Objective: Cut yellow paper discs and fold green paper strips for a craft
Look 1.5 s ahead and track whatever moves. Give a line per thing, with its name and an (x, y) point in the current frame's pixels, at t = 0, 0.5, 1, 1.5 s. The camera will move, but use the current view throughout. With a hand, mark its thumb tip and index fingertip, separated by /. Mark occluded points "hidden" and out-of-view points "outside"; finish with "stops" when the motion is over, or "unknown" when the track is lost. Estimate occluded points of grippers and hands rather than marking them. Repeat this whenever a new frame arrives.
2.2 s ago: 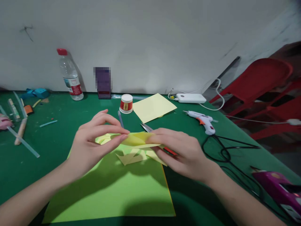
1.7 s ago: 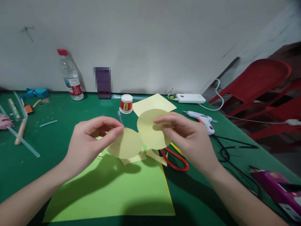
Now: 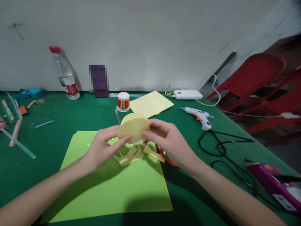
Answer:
stack of yellow paper discs: (134, 128) (137, 135) (132, 137) (125, 131)
red and yellow handled scissors: (164, 154) (164, 154) (162, 142) (161, 137)
left hand: (130, 138)/(134, 140) (132, 146)/(136, 154) (130, 142)/(132, 157) (125, 132)/(126, 145)
right hand: (142, 133)/(139, 132) (147, 133)/(147, 135) (145, 132)/(142, 132) (174, 147)/(163, 133)

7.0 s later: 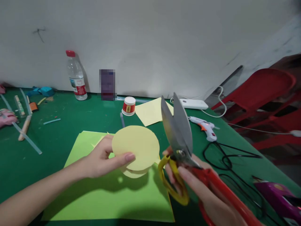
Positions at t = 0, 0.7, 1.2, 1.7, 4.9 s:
stack of yellow paper discs: (136, 149) (121, 124) (140, 164) (142, 158) (138, 161)
red and yellow handled scissors: (184, 160) (173, 144) stops
left hand: (135, 155)/(135, 170) (123, 130)/(127, 134) (140, 173)/(132, 177) (147, 172)/(149, 150) (145, 158)/(152, 154)
right hand: (174, 162)/(163, 158) (175, 145)/(176, 140) (147, 161)/(144, 162) (150, 163)/(145, 162) unknown

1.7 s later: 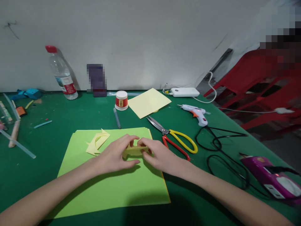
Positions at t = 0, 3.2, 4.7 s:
stack of yellow paper discs: (135, 151) (130, 153) (122, 149)
left hand: (140, 163)/(142, 142) (136, 150)/(144, 145) unknown

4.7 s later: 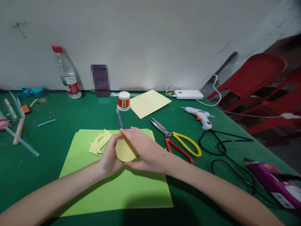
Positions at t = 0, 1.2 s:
right hand: (125, 162)/(118, 132) (127, 175)/(119, 133)

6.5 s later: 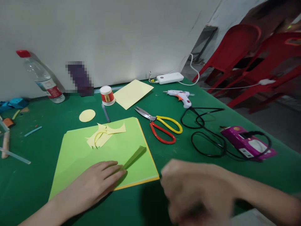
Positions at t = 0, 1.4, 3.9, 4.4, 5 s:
green paper sheet: (103, 154) (104, 153) (111, 137) (94, 129) (84, 149)
left hand: (115, 185)/(126, 174) (113, 184)/(121, 175) (108, 122)/(113, 114) (86, 116)/(76, 94) (82, 128)/(80, 133)

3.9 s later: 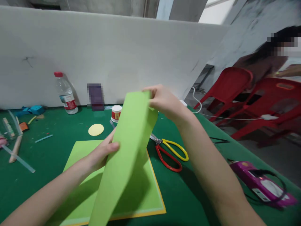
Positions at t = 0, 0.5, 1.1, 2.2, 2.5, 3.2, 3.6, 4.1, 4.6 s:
green paper sheet: (125, 154) (114, 145) (105, 161) (103, 161) (101, 160) (110, 167) (111, 194) (108, 205) (119, 214)
left hand: (126, 140)/(128, 132) (114, 134)/(107, 114) (109, 143)/(104, 147) (109, 151)/(102, 149) (109, 148)/(104, 145) (107, 129)/(103, 133) (126, 154)/(118, 159) (132, 171)/(122, 174) (130, 181)/(125, 183)
right hand: (133, 104)/(135, 104) (137, 113)/(139, 99) (134, 136)/(138, 143) (138, 140)/(133, 145) (135, 138)/(134, 142) (142, 124)/(147, 127) (139, 144)/(135, 134) (142, 162)/(144, 165) (114, 184)/(104, 185)

